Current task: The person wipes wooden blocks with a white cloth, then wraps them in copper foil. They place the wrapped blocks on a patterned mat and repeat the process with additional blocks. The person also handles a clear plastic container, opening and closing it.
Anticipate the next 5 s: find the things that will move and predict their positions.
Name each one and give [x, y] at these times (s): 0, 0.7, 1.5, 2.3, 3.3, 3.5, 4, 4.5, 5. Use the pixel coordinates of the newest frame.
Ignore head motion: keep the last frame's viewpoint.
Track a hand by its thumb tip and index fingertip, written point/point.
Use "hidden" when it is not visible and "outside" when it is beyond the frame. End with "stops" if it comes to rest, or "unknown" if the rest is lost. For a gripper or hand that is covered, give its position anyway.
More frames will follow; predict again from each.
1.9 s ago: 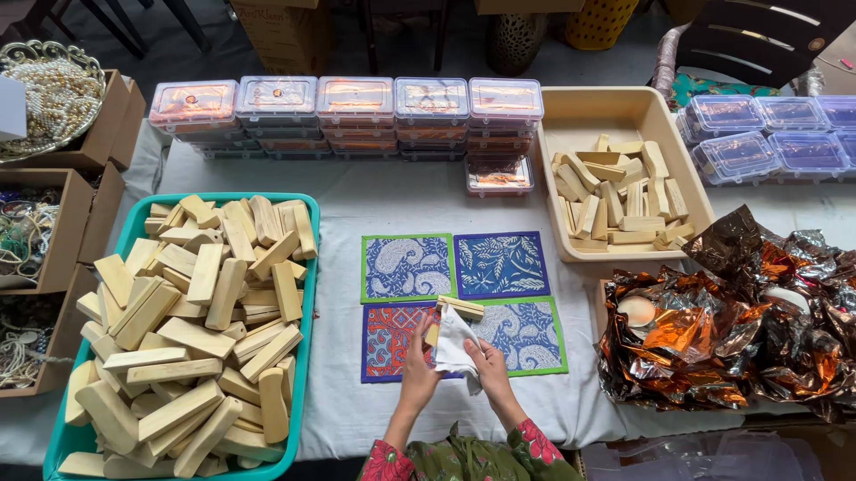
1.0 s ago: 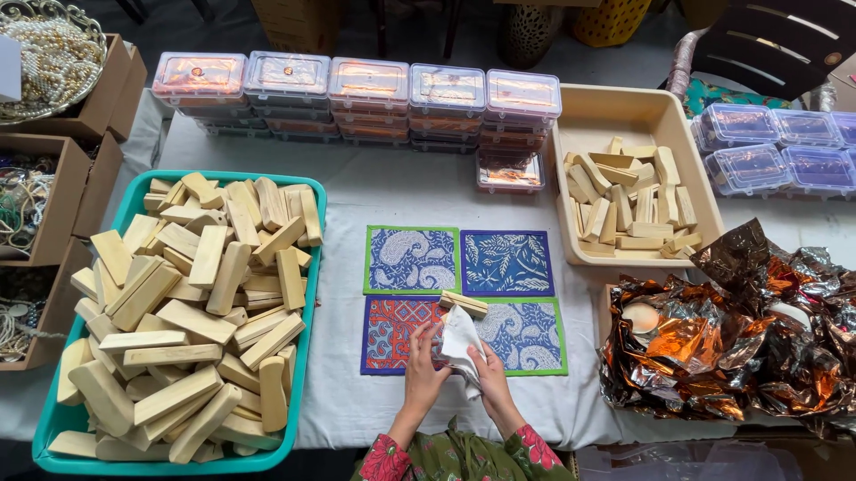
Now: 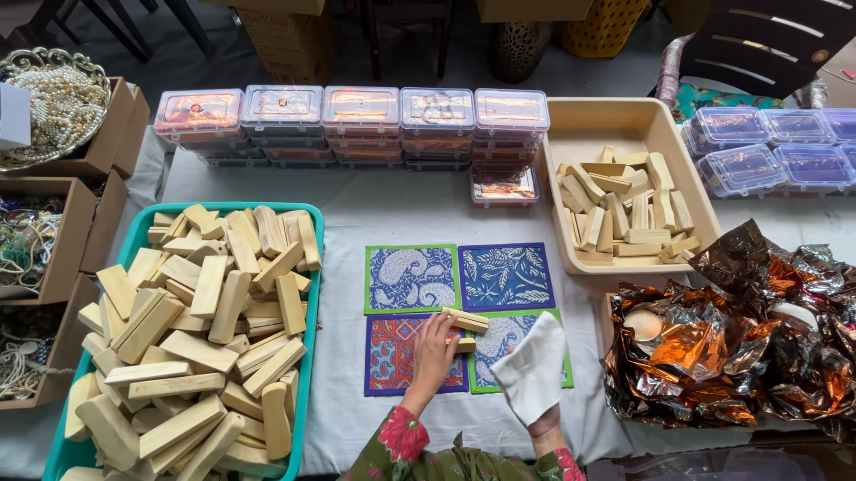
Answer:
white cloth: [532, 369] [504, 362] [460, 354] [457, 358] [459, 359] [460, 357] [496, 342] [462, 356] [493, 345]
pale wooden block: [461, 345] [442, 360] stops
pale wooden block: [465, 319] [482, 352] [438, 339] [439, 336] [452, 329] [438, 341] [485, 372] [455, 331] [479, 371]
left hand: [458, 337]/[452, 315] [480, 368]/[467, 355] [457, 365]/[419, 317] [460, 377]/[435, 333] [455, 382]/[432, 337] [458, 378]/[419, 326] [480, 386]/[477, 367] [462, 382]/[436, 338] [453, 369]/[457, 363]
right hand: [560, 361]/[525, 347] [505, 357]/[488, 350] [468, 353]/[457, 347] [464, 355]/[452, 348] [464, 357]/[456, 350] [467, 358]/[459, 351] [509, 338]/[492, 337] [469, 359]/[461, 348] [500, 347]/[490, 349]

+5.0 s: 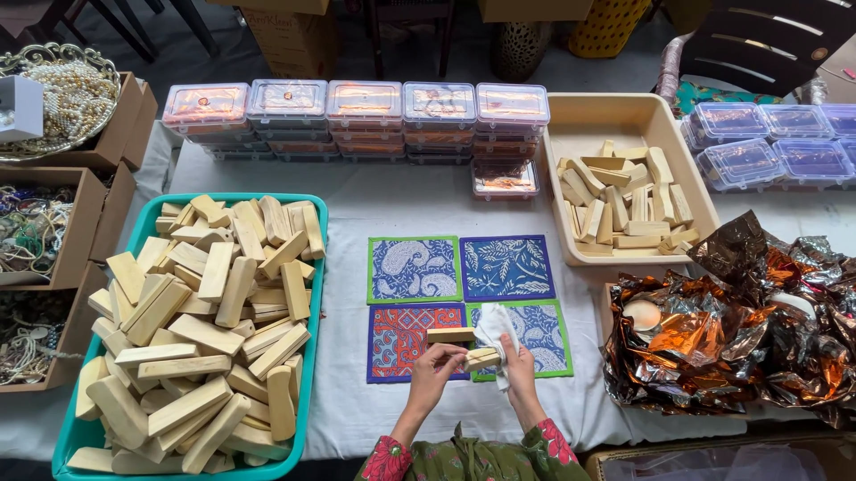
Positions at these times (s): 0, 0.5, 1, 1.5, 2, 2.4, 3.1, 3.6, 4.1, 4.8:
white cloth: [496, 333] [475, 344] [472, 348] [491, 334] [466, 348] [470, 352] [521, 315] [537, 328] [537, 328] [527, 312]
pale wooden block: [451, 335] [451, 335] [451, 335] [451, 335] [451, 335] [451, 335] [451, 335] [445, 330] [455, 327] [467, 322]
pale wooden block: [483, 358] [470, 360] [468, 360] [477, 353] [459, 324] [452, 352] [439, 368] [414, 353] [422, 341] [469, 317]
left hand: [457, 354]/[460, 349] [474, 367]/[451, 332] [458, 347]/[452, 323] [474, 360]/[464, 337] [465, 369]/[445, 329] [469, 374]/[438, 332] [430, 365]/[438, 357] [413, 354]/[420, 349] [428, 346]/[415, 332] [466, 345]/[460, 311]
right hand: [504, 335]/[493, 337] [485, 343]/[471, 343] [480, 351]/[470, 352] [503, 337]/[484, 334] [474, 351]/[464, 348] [474, 358]/[466, 356] [512, 345]/[529, 312] [464, 344]/[468, 331] [479, 347]/[479, 327] [519, 341]/[528, 314]

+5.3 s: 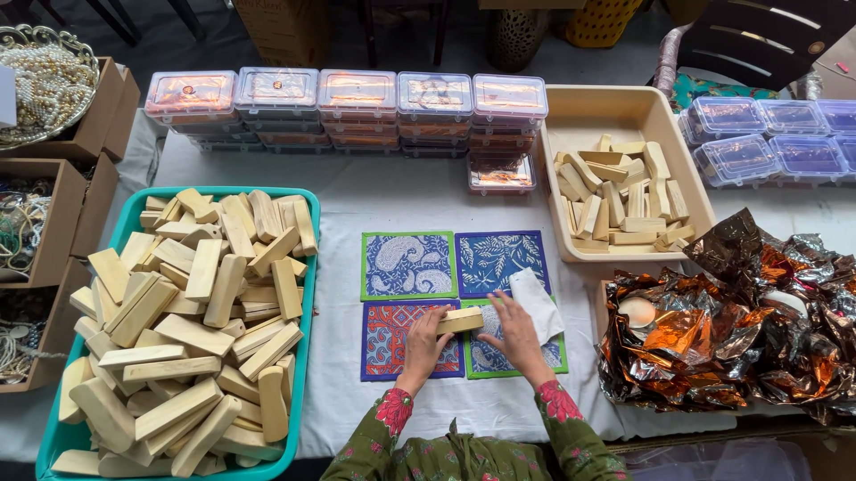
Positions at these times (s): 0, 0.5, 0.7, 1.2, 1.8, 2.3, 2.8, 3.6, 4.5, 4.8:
white cloth: [536, 305] [536, 305] [536, 305] [562, 281] stops
right hand: [482, 327]/[500, 289] [474, 330]/[472, 301] [474, 338]/[472, 309] [561, 297]/[560, 281] [481, 339]/[472, 311] [481, 336]/[476, 306] [481, 335]/[482, 305] [479, 333]/[481, 305] [564, 310]/[576, 293] [679, 324]/[686, 315]

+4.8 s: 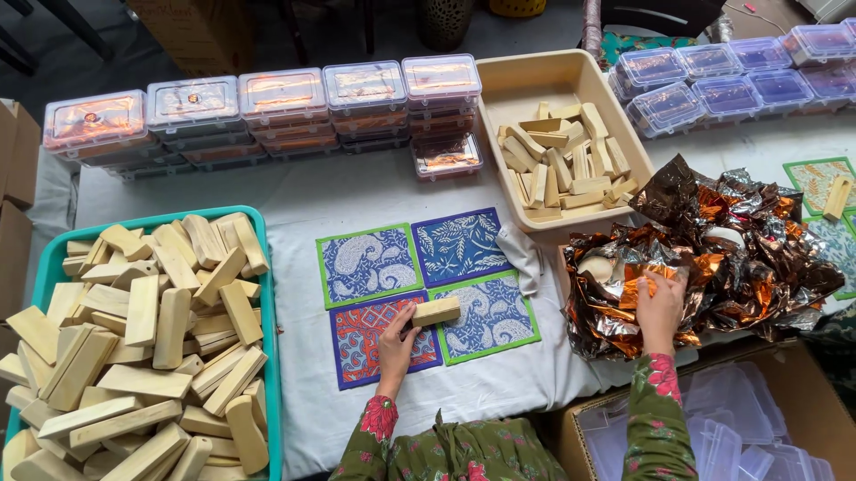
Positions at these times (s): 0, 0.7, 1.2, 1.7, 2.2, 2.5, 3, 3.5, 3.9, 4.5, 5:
pale wooden block: [436, 317] [436, 317] [438, 318] [438, 317] [436, 316] [439, 316] [381, 331] [387, 320] [412, 318] [404, 308] [445, 306]
pale wooden block: [435, 307] [436, 307] [436, 308] [437, 308] [435, 308] [434, 307] [374, 328] [380, 319] [404, 314] [396, 305] [438, 300]
copper foil sheet: [646, 283] [654, 280] [657, 269] [660, 284] [674, 263] [537, 265] [450, 295] [437, 306] [391, 329] [392, 325] [428, 279]
left hand: [418, 329]/[414, 303] [418, 329]/[414, 304] [420, 329]/[416, 305] [419, 329]/[415, 305] [418, 331]/[410, 302] [424, 332]/[415, 300] [385, 350]/[365, 336] [388, 341]/[368, 326] [411, 335]/[392, 322] [403, 326]/[385, 314] [438, 324]/[422, 304]
right hand: [638, 282]/[644, 272] [675, 280]/[677, 279] [635, 291]/[676, 260] [670, 287]/[688, 271] [690, 282]/[709, 278] [562, 284]/[567, 279] [487, 295]/[494, 290] [500, 312]/[521, 302] [429, 331]/[431, 304] [431, 340]/[430, 331] [468, 320]/[474, 324]

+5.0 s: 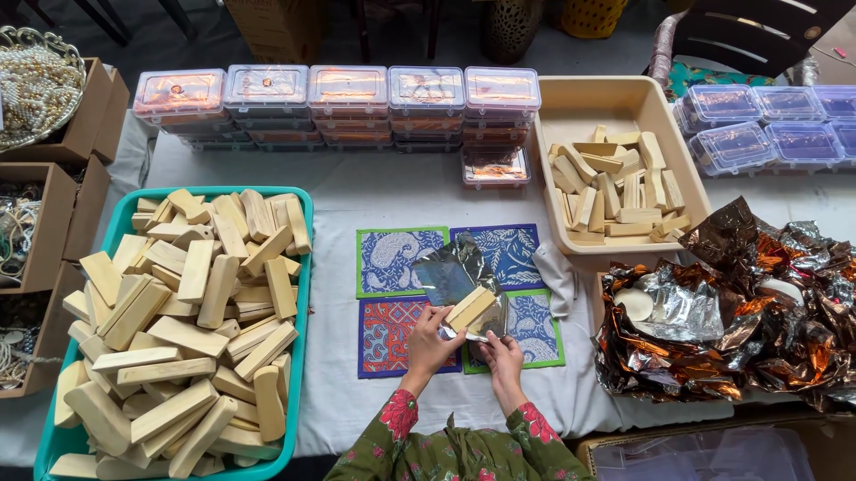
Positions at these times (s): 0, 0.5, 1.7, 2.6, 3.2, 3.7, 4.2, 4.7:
pale wooden block: [473, 313] [468, 323] [465, 331] [468, 330] [469, 333] [467, 333] [461, 331] hidden
pale wooden block: [467, 306] [465, 313] [464, 322] stops
left hand: [464, 330]/[451, 307] [461, 335]/[453, 311] [450, 344]/[442, 304] [470, 362]/[465, 346] [459, 346]/[457, 341] [454, 347]/[450, 318] [452, 339]/[447, 320] [462, 344]/[461, 332]
right hand: [492, 331]/[498, 336] [475, 329]/[482, 309] [484, 339]/[476, 311] [484, 337]/[476, 307] [474, 353]/[476, 306] [485, 337]/[475, 307] [478, 339]/[473, 313] [479, 339]/[474, 317]

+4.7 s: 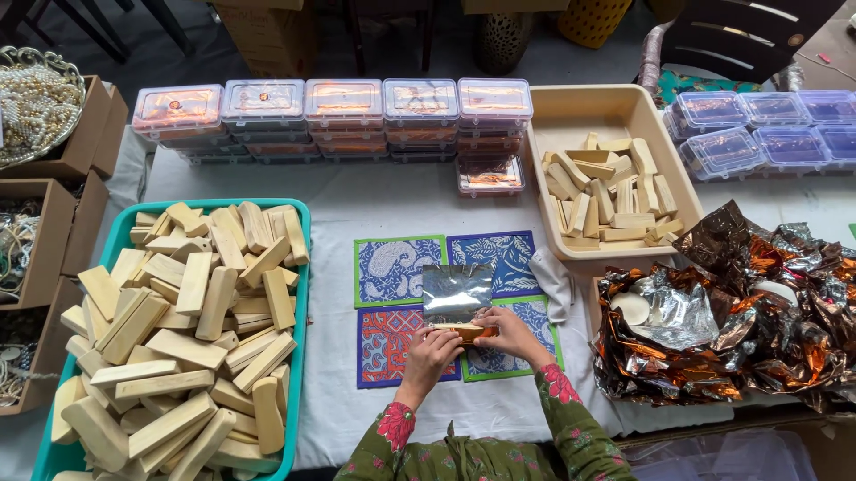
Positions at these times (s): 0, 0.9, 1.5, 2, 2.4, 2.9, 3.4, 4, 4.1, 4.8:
left hand: [460, 349]/[459, 337] [454, 331]/[456, 316] [457, 342]/[456, 323] [457, 343]/[457, 326] [458, 341]/[457, 323] [451, 345]/[449, 319] [448, 345]/[443, 314] [459, 348]/[450, 310] [455, 345]/[456, 315] [452, 335]/[454, 315]
right hand: [477, 344]/[471, 322] [471, 335]/[465, 314] [483, 311]/[480, 300] [472, 325]/[468, 315] [471, 346]/[467, 318] [469, 340]/[463, 311] [468, 337]/[460, 306] [467, 336]/[463, 310] stops

